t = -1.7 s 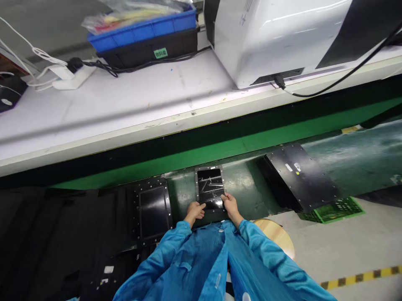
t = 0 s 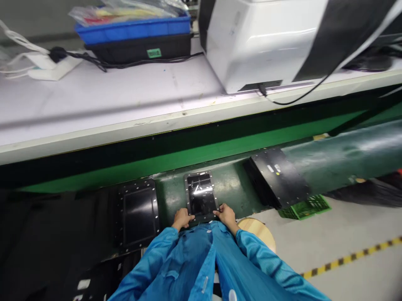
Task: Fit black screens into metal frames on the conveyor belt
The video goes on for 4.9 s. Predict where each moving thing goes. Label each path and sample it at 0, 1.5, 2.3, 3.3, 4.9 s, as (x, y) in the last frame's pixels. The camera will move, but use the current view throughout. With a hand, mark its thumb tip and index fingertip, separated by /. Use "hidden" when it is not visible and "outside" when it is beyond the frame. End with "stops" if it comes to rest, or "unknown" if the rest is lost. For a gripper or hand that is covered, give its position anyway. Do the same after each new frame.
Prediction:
left hand: (192, 217)/(188, 218) (193, 222)/(188, 227) (187, 184)/(185, 178) (187, 185)/(184, 181) (188, 185)/(185, 183)

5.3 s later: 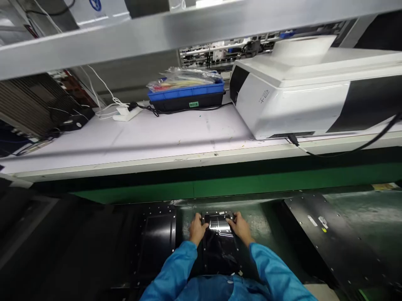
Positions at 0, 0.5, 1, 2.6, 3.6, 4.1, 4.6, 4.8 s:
glossy black screen: (221, 242) (223, 242) (220, 241) (222, 230) hidden hidden hidden hidden
black cover plate with stickers: (157, 242) (157, 242) (157, 242) (192, 227) (218, 241) (216, 243) (222, 243) (248, 245)
left hand: (206, 228)/(203, 223) (211, 271)/(205, 262) (212, 274)/(205, 262) (178, 228)/(175, 216) (206, 246)/(205, 240) (202, 247)/(201, 241) (209, 242)/(210, 242) (228, 240)/(228, 236)
right hand: (229, 221)/(233, 219) (240, 272)/(238, 253) (241, 271)/(246, 269) (212, 229)/(207, 235) (238, 249)/(237, 259) (237, 249)/(237, 251) (231, 241)/(235, 241) (264, 239)/(269, 239)

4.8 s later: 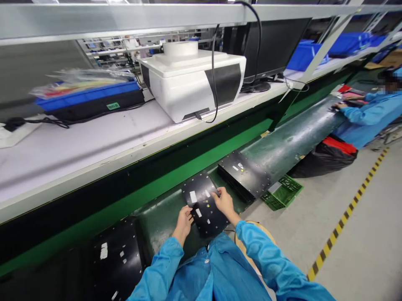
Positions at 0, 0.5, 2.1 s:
black cover plate with stickers: (205, 204) (246, 173) (238, 160)
black cover plate with stickers: (117, 263) (117, 263) (133, 245)
left hand: (190, 210)/(190, 207) (240, 182)/(239, 176) (123, 246)/(111, 258)
right hand: (213, 193)/(216, 192) (254, 162)/(256, 162) (154, 246)/(157, 239)

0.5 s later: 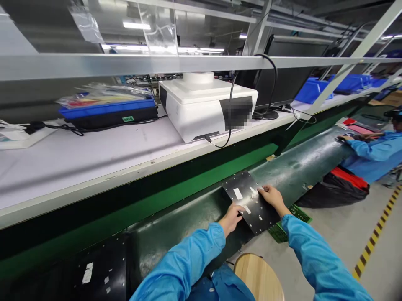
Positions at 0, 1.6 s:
black cover plate with stickers: (251, 201) (243, 186)
black cover plate with stickers: (100, 272) (119, 273)
left hand: (244, 212)/(243, 204) (106, 273)/(90, 287)
right hand: (259, 189)/(261, 189) (142, 279)/(146, 268)

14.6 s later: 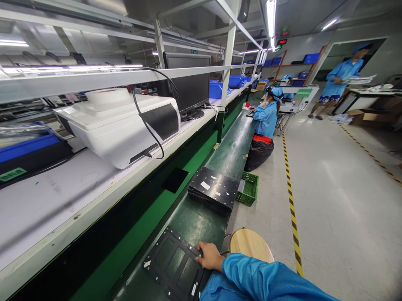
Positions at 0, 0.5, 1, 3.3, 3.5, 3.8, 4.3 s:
black metal frame with studs: (175, 265) (176, 262) (175, 261) (156, 256) (156, 256) (156, 256) (166, 267)
glossy black screen: hidden hidden hidden (178, 265) (180, 263) (178, 255) (173, 257)

